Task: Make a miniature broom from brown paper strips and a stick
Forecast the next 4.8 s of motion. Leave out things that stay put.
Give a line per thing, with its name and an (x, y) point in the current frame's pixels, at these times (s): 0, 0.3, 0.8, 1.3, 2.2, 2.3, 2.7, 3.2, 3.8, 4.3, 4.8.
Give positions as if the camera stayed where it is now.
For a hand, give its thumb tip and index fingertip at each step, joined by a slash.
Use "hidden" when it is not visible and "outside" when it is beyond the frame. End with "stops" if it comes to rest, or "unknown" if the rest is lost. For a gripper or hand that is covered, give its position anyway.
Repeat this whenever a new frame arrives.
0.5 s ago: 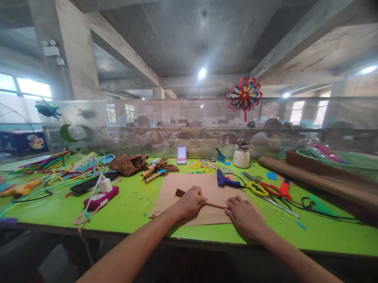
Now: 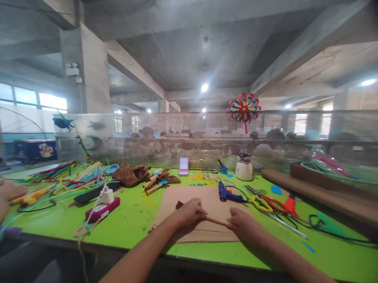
right hand: (228, 223)/(234, 233) (227, 223)/(233, 234) (227, 223)/(231, 232) (222, 222)/(227, 230) (226, 225)/(231, 232) (226, 224)/(232, 233) (227, 224)/(231, 231) (229, 223)/(234, 233) (228, 224)/(233, 231) (215, 222)/(218, 226) (217, 222)/(219, 226)

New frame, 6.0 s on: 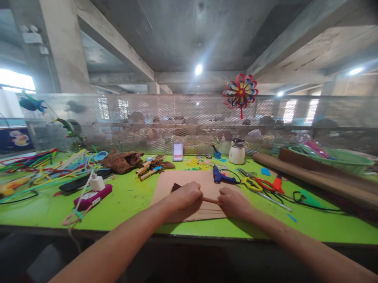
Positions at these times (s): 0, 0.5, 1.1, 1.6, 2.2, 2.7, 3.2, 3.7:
miniature brown broom with paper-wrapped handle and yellow string: (201, 197) (201, 198) (201, 199) (197, 187) (193, 161) (188, 162) (190, 165) (191, 168)
left hand: (199, 198)/(198, 202) (200, 198)/(198, 202) (201, 199)/(200, 201) (196, 187)/(195, 192) (194, 176)/(195, 181) (187, 167)/(192, 161) (190, 167)/(192, 164) (193, 167)/(193, 167)
right hand: (221, 201)/(224, 207) (222, 203)/(224, 208) (220, 203)/(221, 207) (214, 192)/(217, 196) (203, 176)/(202, 183) (202, 183)/(200, 189) (201, 186)/(195, 193) (197, 188)/(192, 194)

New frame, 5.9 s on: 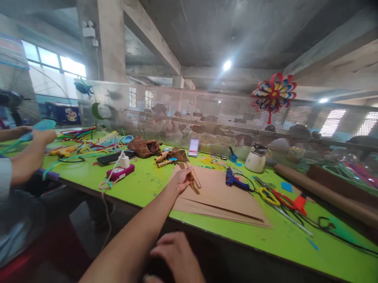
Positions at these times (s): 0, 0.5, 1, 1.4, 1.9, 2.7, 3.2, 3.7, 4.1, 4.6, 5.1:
miniature brown broom with paper-wrapped handle and yellow string: hidden hidden (193, 169) (198, 159) (202, 162) (193, 162) (199, 168) (206, 176) (207, 175) (202, 173) (207, 179)

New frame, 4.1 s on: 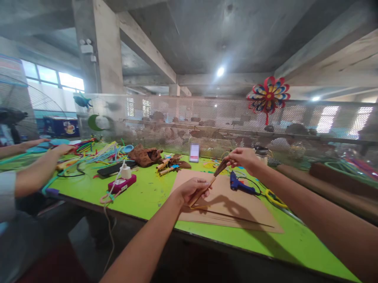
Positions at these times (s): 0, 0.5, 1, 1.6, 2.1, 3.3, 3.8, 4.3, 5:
miniature brown broom with paper-wrapped handle and yellow string: (211, 180) (206, 179) (212, 184) (212, 186) (211, 184) (206, 178) (204, 174) (196, 167) (203, 171)
left hand: (210, 185)/(211, 190) (206, 181)/(208, 185) (207, 187)/(212, 193) (206, 190)/(211, 196) (207, 188)/(210, 193) (202, 181)/(206, 185) (202, 178)/(206, 181) (197, 170)/(200, 171) (202, 177)/(205, 180)
right hand: (228, 157)/(230, 158) (250, 150)/(251, 153) (238, 165)/(228, 159) (246, 162)/(244, 162) (241, 168)/(240, 172) (282, 160)/(277, 162) (290, 172)/(286, 172) (253, 175)/(250, 178) (226, 150)/(225, 149)

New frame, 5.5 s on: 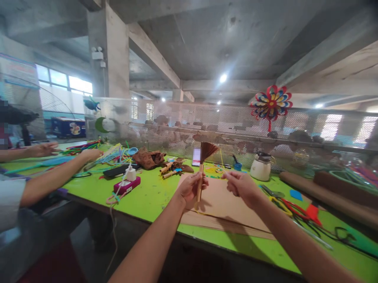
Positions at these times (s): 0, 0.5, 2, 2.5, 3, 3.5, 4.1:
miniature brown broom with paper-wrapped handle and yellow string: (201, 172) (199, 174) (201, 179) (203, 178) (204, 179) (204, 178) (211, 176)
left hand: (202, 174)/(205, 176) (199, 172)/(202, 174) (203, 174)/(203, 176) (205, 176)/(206, 179) (205, 176)/(206, 180) (191, 172)/(193, 165) (206, 190)/(208, 197)

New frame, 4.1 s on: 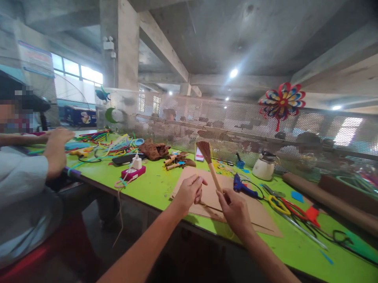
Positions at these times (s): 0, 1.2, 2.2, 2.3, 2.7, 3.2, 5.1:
miniature brown broom with paper-wrapped handle and yellow string: (212, 170) (212, 185) (217, 198) (218, 198) (218, 195) (212, 194) (209, 192)
right hand: (219, 193)/(221, 199) (230, 205)/(235, 218) (234, 199)/(239, 211) (235, 198)/(240, 212) (240, 203)/(245, 214) (237, 200)/(242, 210) unknown

